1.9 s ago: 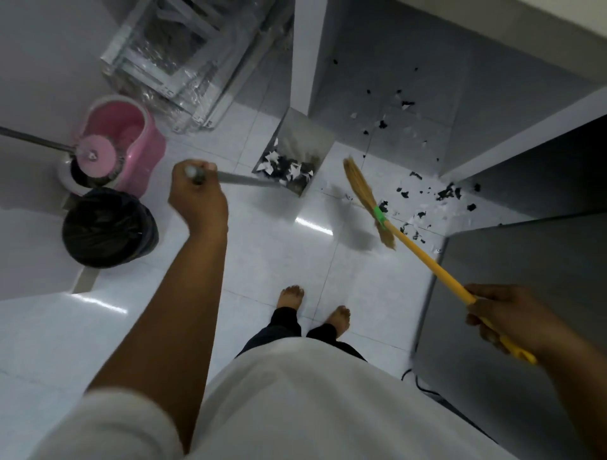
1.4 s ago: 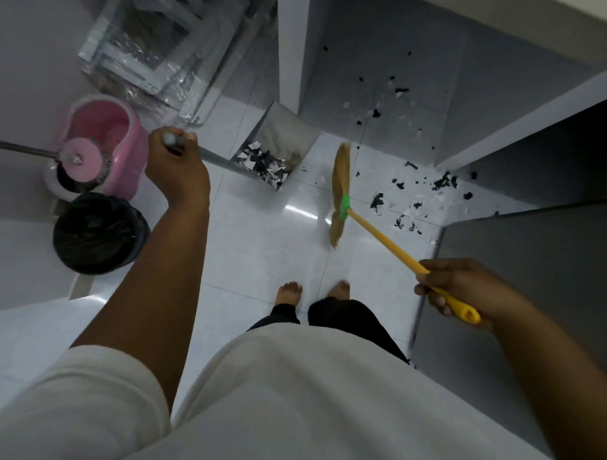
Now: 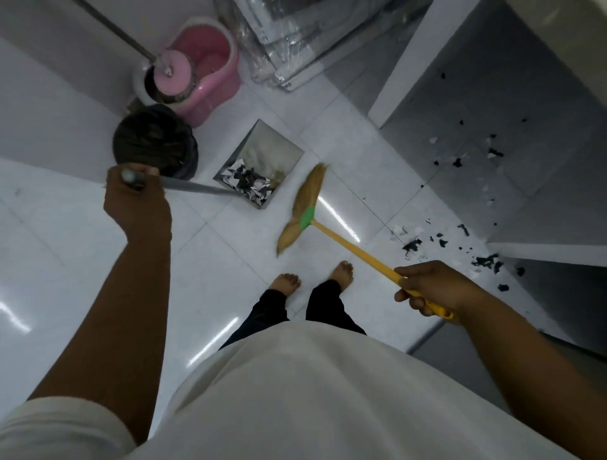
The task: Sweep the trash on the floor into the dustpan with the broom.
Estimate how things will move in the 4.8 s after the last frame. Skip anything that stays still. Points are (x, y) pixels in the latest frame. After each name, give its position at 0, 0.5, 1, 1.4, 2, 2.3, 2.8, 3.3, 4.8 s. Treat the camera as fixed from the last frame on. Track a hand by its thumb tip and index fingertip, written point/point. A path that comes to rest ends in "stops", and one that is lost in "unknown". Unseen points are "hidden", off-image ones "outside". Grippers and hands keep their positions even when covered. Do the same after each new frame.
yellow-handled straw broom: (308, 219) (196, 296) (255, 219) (222, 231) (386, 224) (425, 204) (439, 191) (361, 52) (437, 191)
long-handled grey dustpan: hidden (147, 249) (141, 253) (160, 230) (240, 202) (326, 167) (373, 113) (305, 34) (352, 99)
right hand: (401, 281)/(391, 273) (281, 303)/(278, 305) (319, 266)/(317, 272) (311, 270)/(305, 271) (435, 278)/(431, 281) (472, 281)/(465, 279) (478, 262)/(470, 264) (405, 119)/(402, 118) (462, 262)/(455, 265)

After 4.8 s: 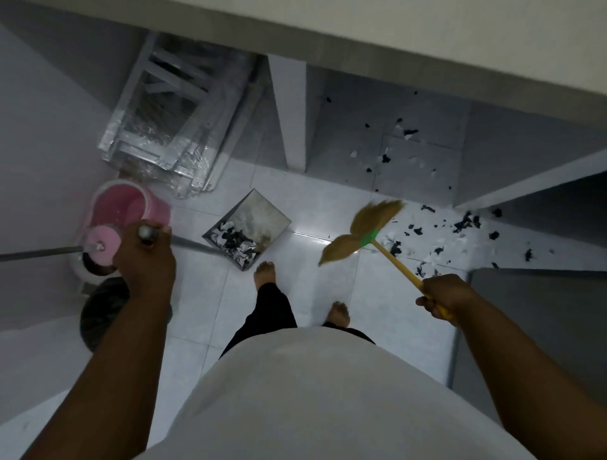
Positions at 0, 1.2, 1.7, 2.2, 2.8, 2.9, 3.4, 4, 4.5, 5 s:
yellow-handled straw broom: (370, 238) (379, 166) (397, 137) (385, 97) (376, 111) (379, 119) (399, 107) (392, 98) (424, 143) (398, 116)
long-handled grey dustpan: (247, 230) (316, 150) (347, 167) (363, 174) (364, 159) (364, 160) (367, 165) (371, 161) (374, 165) (373, 168)
black and white paper scraps: (406, 194) (406, 194) (406, 194) (406, 194) (406, 194) (406, 194) (406, 194) (406, 194) (428, 167) (433, 161)
left hand: (167, 228)/(163, 227) (274, 134)/(271, 132) (313, 146)/(313, 143) (328, 147)/(329, 143) (346, 148)/(345, 145) (348, 147)/(346, 145) (349, 148)/(348, 144) (354, 140)/(353, 138) (354, 142)/(353, 139) (346, 143)/(347, 142)
right hand: (428, 292)/(425, 296) (430, 218)/(423, 227) (453, 210)/(448, 205) (404, 154)/(399, 150) (393, 149)/(389, 154) (401, 166)/(396, 171) (422, 171)/(418, 164) (401, 132)/(399, 134) (420, 202)/(415, 201) (400, 188)/(402, 179)

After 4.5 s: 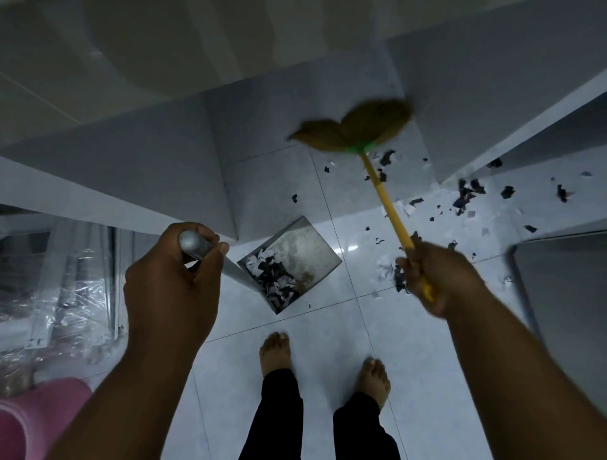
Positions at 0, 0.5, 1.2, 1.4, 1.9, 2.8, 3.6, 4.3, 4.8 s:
yellow-handled straw broom: (361, 149) (285, 138) (414, 226) (447, 223) (356, 107) (455, 235) (451, 280) (485, 340) outside
long-handled grey dustpan: (289, 264) (291, 267) (299, 288) (310, 293) (317, 292) (296, 336) (275, 363) (302, 382) (424, 356)
black and white paper scraps: (387, 171) (398, 189) (458, 236) (503, 258) (521, 321) (521, 321) (521, 321) (582, 335) outside
left hand: (222, 242)/(216, 239) (206, 253)/(204, 252) (187, 310)/(181, 300) (196, 316)/(192, 305) (195, 319)/(190, 314) (138, 356)/(135, 339) (86, 403)/(79, 399) (112, 411)/(106, 410) (295, 343)/(293, 342)
right hand: (410, 250)/(401, 248) (365, 271)/(361, 245) (546, 407)/(525, 380) outside/(606, 450) (416, 174)/(408, 178) outside/(551, 454) outside outside outside

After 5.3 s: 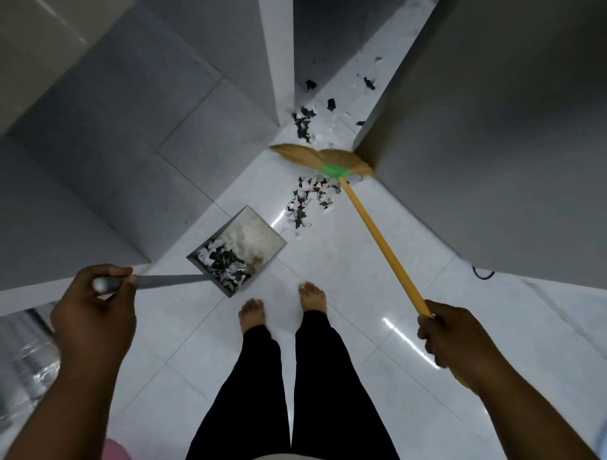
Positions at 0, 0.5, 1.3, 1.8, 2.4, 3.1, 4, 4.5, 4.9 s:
yellow-handled straw broom: (337, 173) (284, 165) (232, 192) (244, 207) (257, 203) (157, 232) (118, 250) (103, 280) (87, 233)
long-handled grey dustpan: (237, 250) (207, 249) (195, 241) (191, 255) (187, 260) (181, 267) (147, 284) (127, 305) (108, 309)
black and white paper scraps: (310, 197) (255, 217) (255, 217) (245, 241) (229, 249) (121, 297) (159, 273) (134, 297) (112, 302)
left hand: (131, 277)/(121, 275) (119, 258)/(114, 255) (128, 232)/(123, 228) (107, 234)/(97, 230) (91, 245)/(81, 244) (93, 249)/(83, 245) (39, 288)/(28, 288) (26, 323)/(18, 318) outside
right hand: (335, 284)/(336, 275) (381, 366)/(364, 358) (347, 360)/(334, 346) (327, 321)/(320, 311) (362, 352)/(353, 337) (301, 408)/(288, 407) (289, 395)/(271, 391) (247, 407)/(236, 417) (242, 337)/(227, 344)

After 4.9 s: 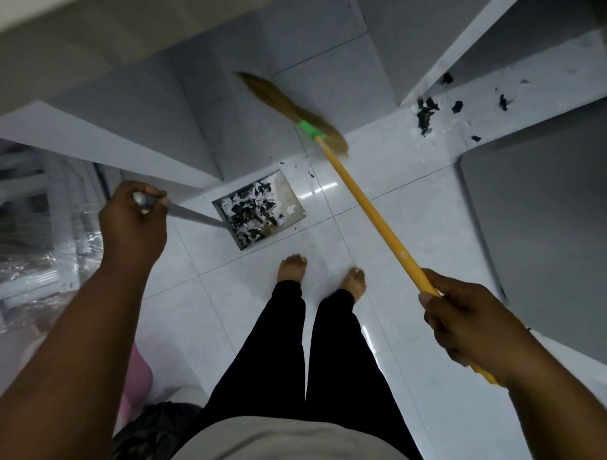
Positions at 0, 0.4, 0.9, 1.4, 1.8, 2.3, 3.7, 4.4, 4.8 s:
yellow-handled straw broom: (312, 131) (241, 164) (241, 118) (187, 170) (256, 197) (186, 265) (191, 231) (190, 276) (208, 274)
long-handled grey dustpan: (259, 209) (243, 213) (222, 220) (201, 234) (208, 272) (193, 301) (124, 323) (119, 332) (122, 339)
black and white paper scraps: (259, 203) (243, 209) (225, 217) (206, 230) (213, 261) (201, 286) (139, 308) (133, 318) (135, 325)
left hand: (163, 198)/(162, 195) (157, 204)/(154, 202) (124, 228)/(116, 225) (107, 252)/(102, 249) (94, 301)/(90, 298) (99, 312)/(92, 316) (18, 350)/(14, 349) (17, 367)/(15, 365) (13, 375)/(11, 373)
right hand: (419, 291)/(409, 291) (379, 304)/(361, 300) (345, 233)/(336, 238) (368, 322)/(345, 300) (391, 332)/(379, 336) (330, 410)/(312, 391) (283, 367)/(272, 372) (298, 431)/(283, 429) (280, 408)/(268, 417)

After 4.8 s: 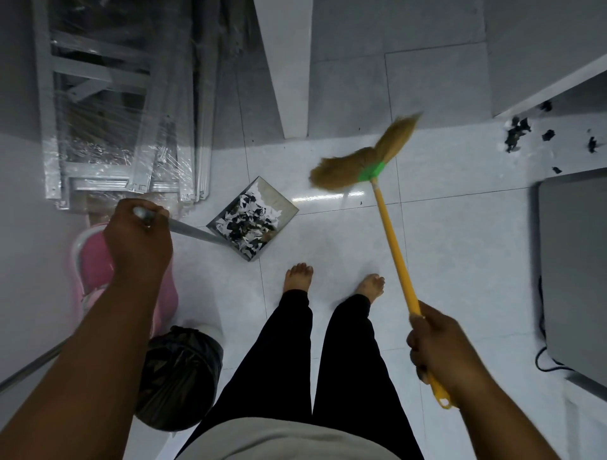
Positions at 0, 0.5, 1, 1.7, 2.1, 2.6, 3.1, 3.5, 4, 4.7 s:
yellow-handled straw broom: (372, 173) (354, 165) (301, 192) (342, 160) (368, 172) (379, 168) (378, 175) (406, 155) (410, 151) (426, 143)
long-handled grey dustpan: (252, 218) (242, 222) (234, 219) (243, 220) (275, 210) (289, 211) (294, 203) stops
black and white paper scraps: (251, 216) (241, 220) (230, 218) (241, 219) (273, 209) (286, 209) (292, 201) (290, 206) stops
left hand: (159, 210)/(155, 210) (139, 221)/(139, 217) (135, 223)/(137, 219) (127, 230)/(126, 228) (137, 225)/(131, 223) (176, 209)/(171, 206) (189, 195)/(183, 193) (195, 198)/(189, 198) (229, 187)/(228, 186) (221, 189)/(221, 184)
right hand: (411, 318)/(400, 322) (437, 332)/(420, 334) (369, 327)/(355, 334) (410, 326)/(393, 318) (432, 321)/(425, 330) (500, 353)/(482, 341) (453, 339)/(436, 341) (482, 335)/(465, 334) (438, 284)/(428, 288) (495, 320)/(483, 331)

